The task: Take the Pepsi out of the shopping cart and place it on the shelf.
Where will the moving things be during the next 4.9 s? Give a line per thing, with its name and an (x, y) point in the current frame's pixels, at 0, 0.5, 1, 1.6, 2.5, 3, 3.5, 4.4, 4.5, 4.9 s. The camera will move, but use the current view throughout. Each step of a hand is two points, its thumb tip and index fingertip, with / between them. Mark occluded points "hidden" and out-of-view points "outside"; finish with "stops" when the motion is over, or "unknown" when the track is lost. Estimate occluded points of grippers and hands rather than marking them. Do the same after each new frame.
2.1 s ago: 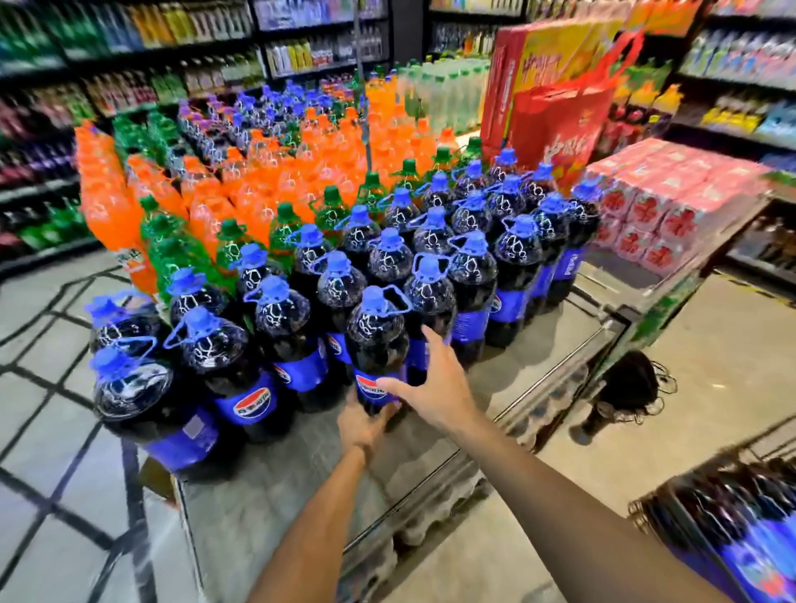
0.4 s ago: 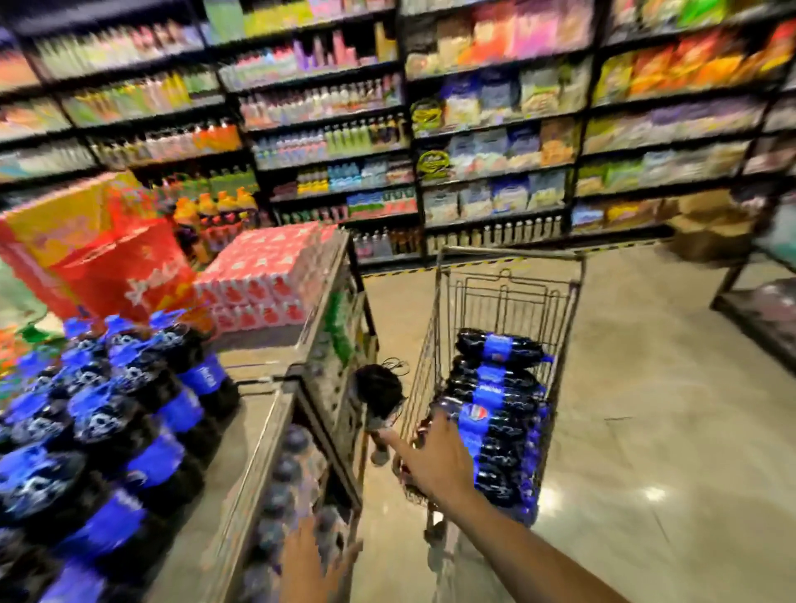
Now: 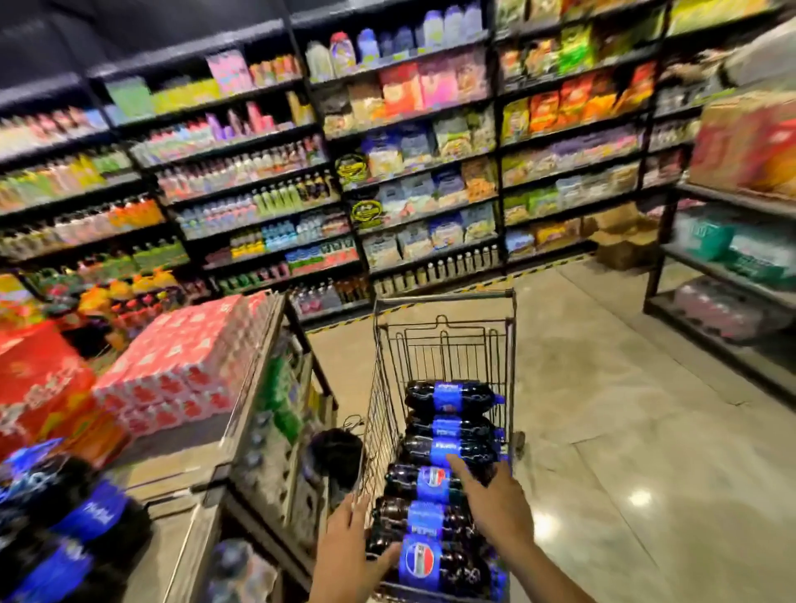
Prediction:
large Pepsi bottle: (450, 398) (450, 398) (450, 398) (453, 399) (387, 434) (319, 504) outside outside outside outside
left hand: (406, 538)/(370, 497) (422, 443)/(394, 421) (436, 392)/(421, 364) (437, 409)/(426, 383) (402, 466)/(361, 469) (357, 541)/(298, 556) outside unknown
right hand: (451, 451)/(498, 459) (458, 401)/(483, 433) (462, 365)/(470, 394) (458, 380)/(480, 403) (366, 406)/(413, 392) (280, 474)/(340, 424) outside unknown

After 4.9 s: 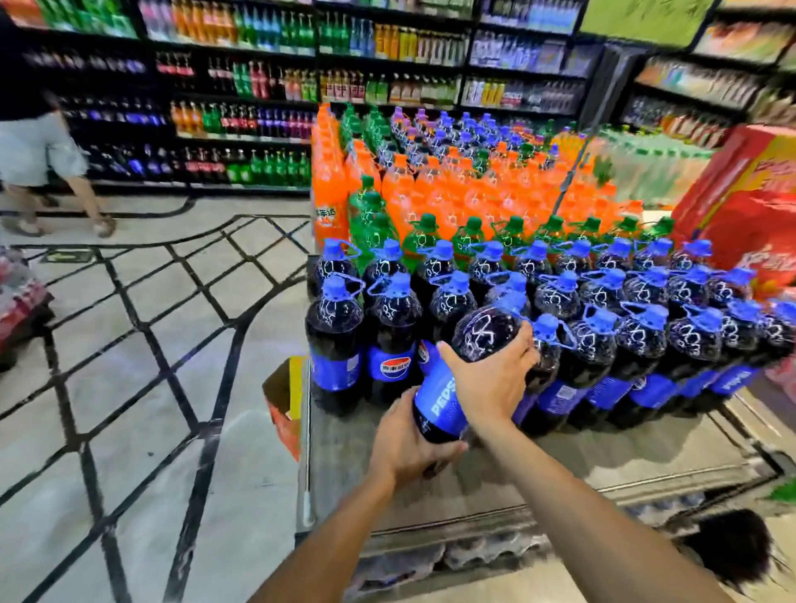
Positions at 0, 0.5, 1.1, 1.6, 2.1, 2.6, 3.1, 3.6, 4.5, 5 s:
left hand: (471, 444)/(430, 391) (460, 430)/(435, 387) (451, 416)/(437, 383) (446, 413)/(432, 389) (458, 446)/(418, 401) (497, 496)/(479, 429) outside outside outside outside
right hand: (436, 343)/(523, 324) (427, 352)/(508, 331) (429, 368)/(506, 348) (429, 367)/(507, 348) (424, 376)/(503, 349) (528, 413)/(600, 411) outside outside outside outside

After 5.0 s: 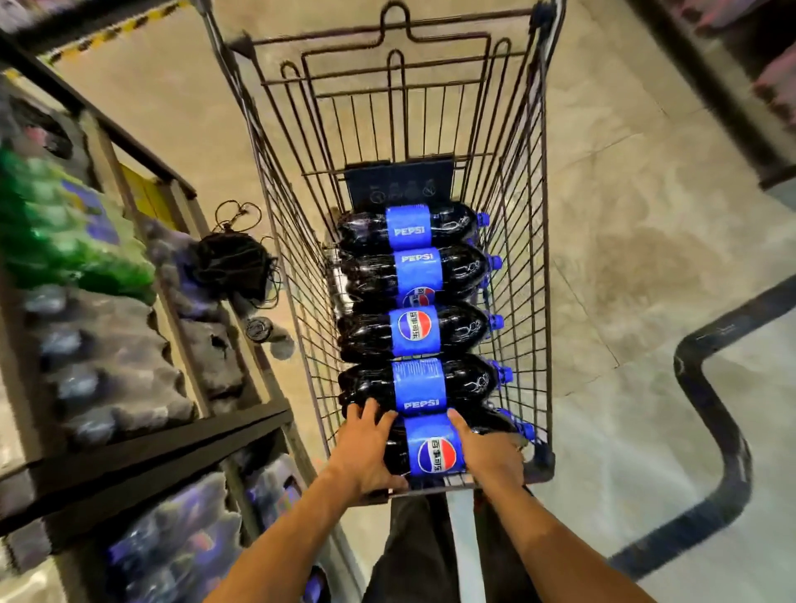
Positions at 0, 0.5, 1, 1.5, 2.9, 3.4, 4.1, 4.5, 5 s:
large Pepsi bottle: (438, 444) (436, 439) (441, 413) (431, 430) hidden hidden hidden hidden outside
left hand: (408, 482)/(392, 410) (423, 481)/(397, 415) (458, 480)/(368, 394) (502, 523)/(395, 483) unknown
right hand: (451, 400)/(514, 441) (459, 397)/(515, 439) (422, 357)/(498, 338) (367, 367)/(457, 264) unknown

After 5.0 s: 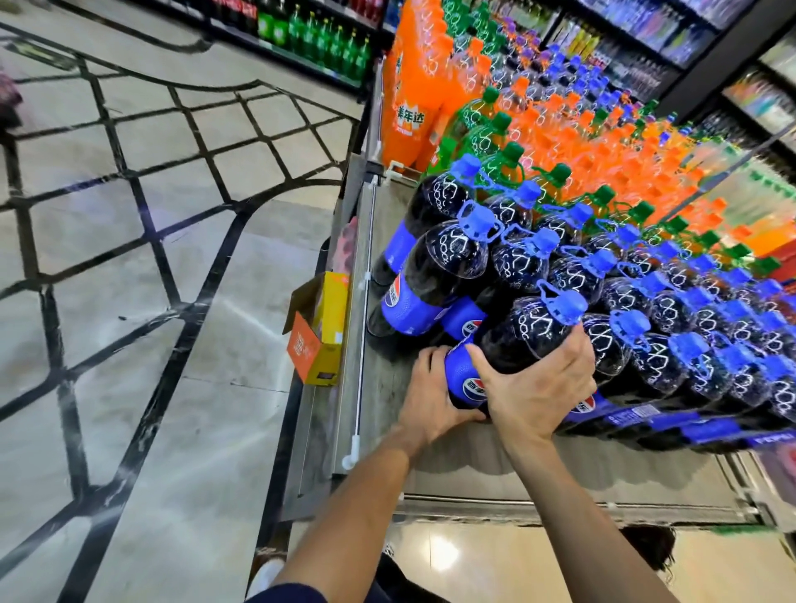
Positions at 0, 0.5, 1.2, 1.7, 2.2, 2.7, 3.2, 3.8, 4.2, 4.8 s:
large Pepsi bottle: (504, 354) (505, 355) (524, 366) stops
left hand: (489, 415)/(451, 351) (488, 418)/(450, 351) (482, 459)/(432, 368) outside/(650, 517) outside outside outside outside outside outside
right hand: (471, 344)/(577, 329) (475, 341)/(579, 332) (508, 384)/(593, 375) outside outside outside outside outside outside outside

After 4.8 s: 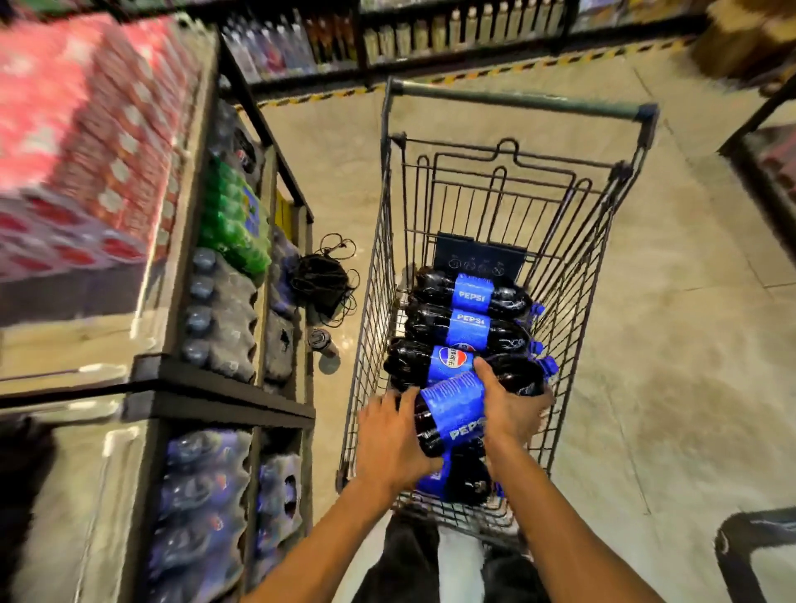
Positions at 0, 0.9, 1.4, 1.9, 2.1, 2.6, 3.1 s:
large Pepsi bottle: (463, 405) outside outside hidden hidden hidden hidden
left hand: (446, 456)/(414, 389) outside outside unknown
right hand: (475, 358)/(533, 385) outside/(299, 575) unknown

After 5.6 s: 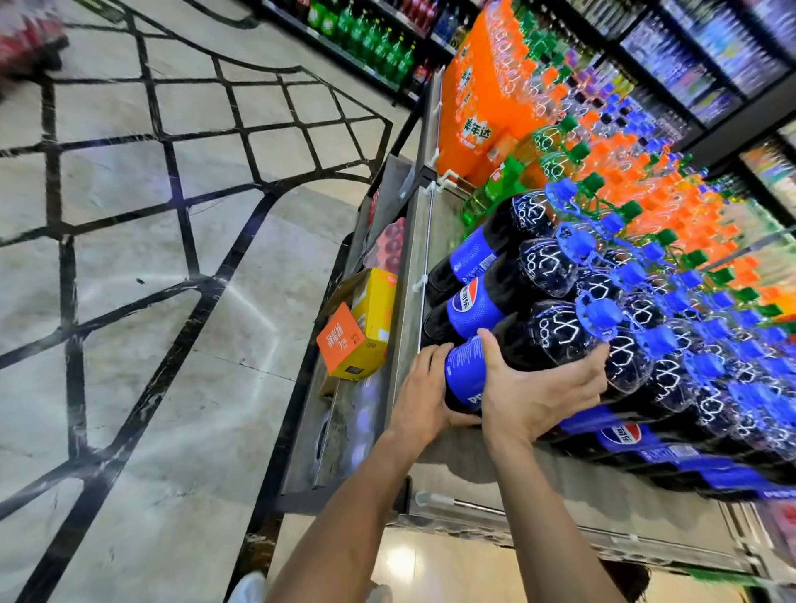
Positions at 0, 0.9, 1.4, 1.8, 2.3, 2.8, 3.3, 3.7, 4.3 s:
large Pepsi bottle: (510, 354) (545, 380) (545, 380) hidden hidden hidden hidden hidden hidden
left hand: (481, 417)/(447, 347) (615, 593)/(549, 460) outside outside outside outside outside outside outside
right hand: (483, 326)/(593, 346) (700, 549)/(726, 544) outside outside outside outside outside outside outside

